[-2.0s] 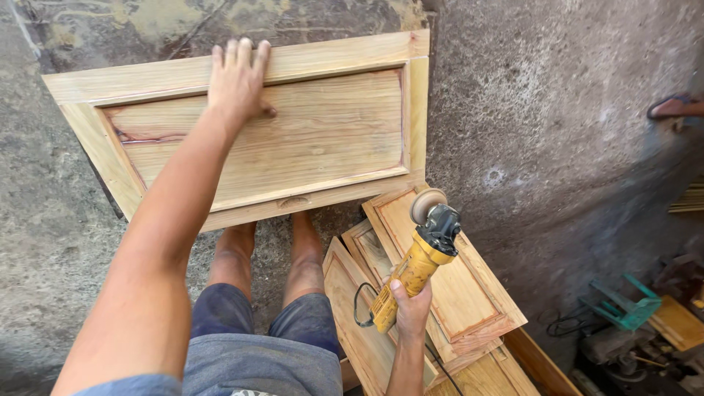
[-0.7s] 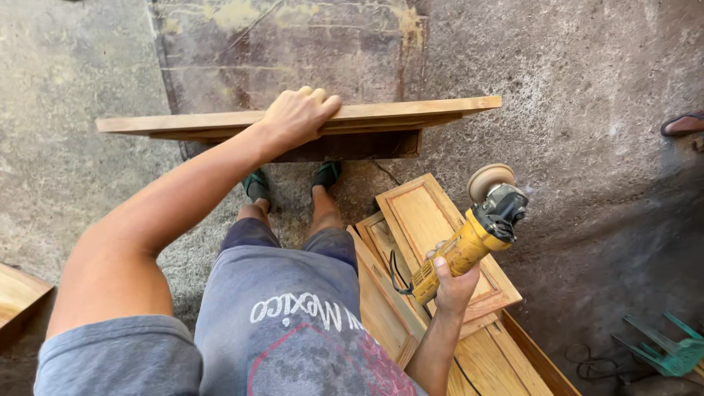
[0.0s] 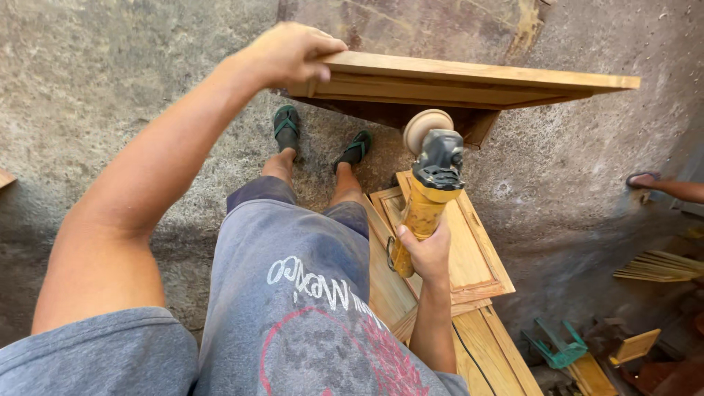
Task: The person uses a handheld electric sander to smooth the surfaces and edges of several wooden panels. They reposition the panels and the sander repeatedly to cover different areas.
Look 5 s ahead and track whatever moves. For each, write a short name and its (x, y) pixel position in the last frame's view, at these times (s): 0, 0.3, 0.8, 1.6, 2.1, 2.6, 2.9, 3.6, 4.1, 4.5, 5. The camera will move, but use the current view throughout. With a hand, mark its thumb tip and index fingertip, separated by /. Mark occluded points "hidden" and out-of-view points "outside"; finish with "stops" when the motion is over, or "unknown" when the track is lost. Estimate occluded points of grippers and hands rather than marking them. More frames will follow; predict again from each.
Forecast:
large wooden cabinet door panel: (440, 81) (446, 65) (454, 77) (423, 60) (418, 52) (418, 51) (415, 49) (422, 62) (438, 69) (445, 70) (449, 63)
yellow and black electric sander: (430, 189) (423, 187) (398, 180) (338, 149) (330, 143) (327, 141) (322, 137) (393, 155) (478, 168) (458, 169) (451, 159)
left hand: (320, 65)/(339, 49) (313, 58)/(341, 44) (322, 50)/(353, 40) (299, 45)/(316, 37) (296, 45)/(312, 37) (292, 48)/(310, 39) (285, 45)/(303, 35) (274, 35)/(286, 28) (291, 24)/(303, 14) (413, 71)/(416, 63) (419, 64)/(425, 54)
right hand: (401, 229)/(415, 208) (393, 226)/(407, 204) (375, 219)/(388, 197) (327, 190)/(346, 159) (319, 183)/(338, 154) (316, 180)/(334, 152) (313, 177)/(330, 149) (379, 190)/(394, 166) (456, 200)/(469, 181) (445, 203)/(458, 183) (443, 193)/(455, 170)

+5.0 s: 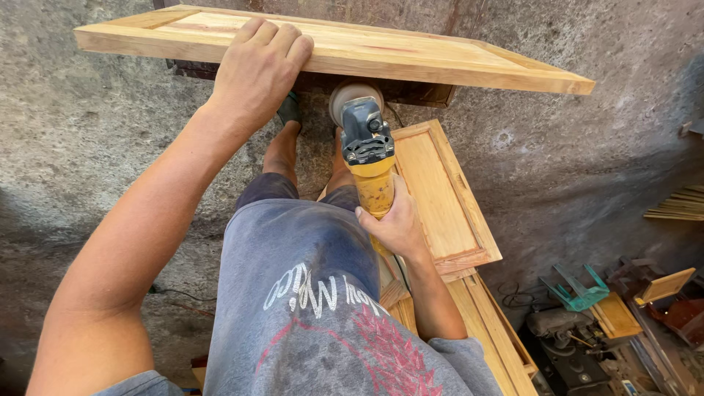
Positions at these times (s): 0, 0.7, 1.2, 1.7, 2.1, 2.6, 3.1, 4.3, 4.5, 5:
large wooden cabinet door panel: (336, 48) (333, 41) (346, 38) (375, 46) (363, 43) (298, 40) (288, 54) (234, 9) (233, 5) (263, 8)
yellow and black electric sander: (370, 165) (361, 153) (408, 154) (497, 157) (541, 159) (470, 162) (238, 129) (144, 94) (129, 91) (223, 106)
left hand: (295, 58)/(296, 44) (287, 56)/(289, 43) (290, 47)/(298, 41) (293, 50)/(303, 50) (266, 51)/(279, 50) (178, 33)/(180, 17) (104, 37)/(75, 9) (100, 15)/outside (94, 14)/outside (81, 1)/outside
right hand: (359, 210)/(377, 176) (353, 199)/(372, 162) (397, 197)/(414, 166) (477, 195)/(489, 169) (514, 193)/(529, 172) (434, 207)/(452, 178) (228, 191)/(246, 151) (132, 154)/(160, 116) (121, 154)/(147, 116) (199, 160)/(223, 133)

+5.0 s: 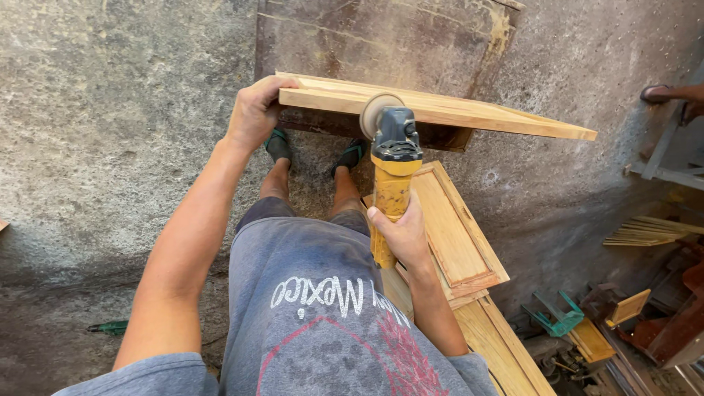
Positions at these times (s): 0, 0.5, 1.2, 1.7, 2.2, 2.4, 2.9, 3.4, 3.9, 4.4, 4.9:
large wooden cabinet door panel: (429, 108) (430, 106) (430, 95) (428, 91) (431, 93) (432, 97) (430, 100) (467, 108) (467, 109) (465, 112) (456, 110)
yellow and black electric sander: (394, 171) (475, 194) (396, 156) (408, 158) (482, 170) (482, 170) (530, 177) (502, 174) (546, 181) (555, 184) (547, 182)
left hand: (287, 98)/(295, 83) (292, 97)/(295, 73) (310, 85)/(313, 78) (304, 84)/(308, 80) (307, 86)/(319, 80) (312, 87)/(322, 84) (309, 91)/(320, 86) (453, 114)/(457, 109) (450, 117)/(458, 112) (446, 120)/(452, 118) (438, 119)/(448, 114)
right hand: (372, 210)/(385, 190) (443, 220)/(449, 203) (379, 195)/(394, 173) (392, 193)/(409, 172) (458, 196)/(467, 183) (457, 195)/(463, 181) (507, 197)/(514, 187) (492, 203)/(501, 186) (533, 202)/(539, 191) (542, 207)/(549, 195) (538, 209)/(546, 197)

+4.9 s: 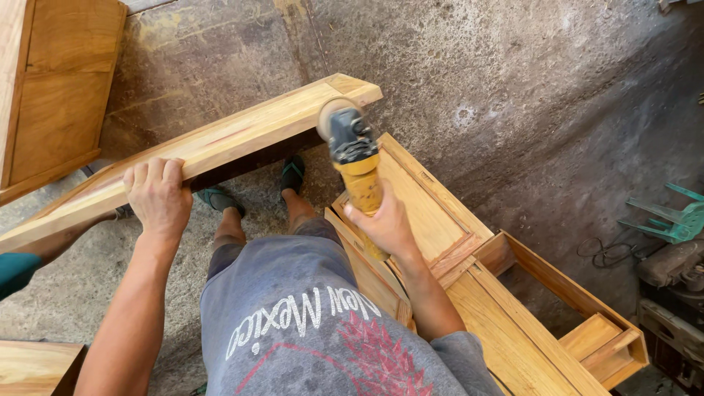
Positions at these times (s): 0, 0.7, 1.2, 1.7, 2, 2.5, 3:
large wooden cabinet door panel: (198, 152) (139, 255) (92, 362) outside outside outside outside
yellow and black electric sander: (356, 167) (282, 169) (155, 172) (136, 207) (95, 210) hidden hidden
left hand: (179, 174)/(180, 166) (125, 276)/(122, 271) (88, 387)/(77, 388) outside outside outside outside
right hand: (354, 207)/(370, 182) (266, 205)/(278, 181) (167, 203)/(167, 179) (130, 239)/(142, 206) (101, 253)/(115, 214) (224, 344)/(243, 324) outside/(160, 390)

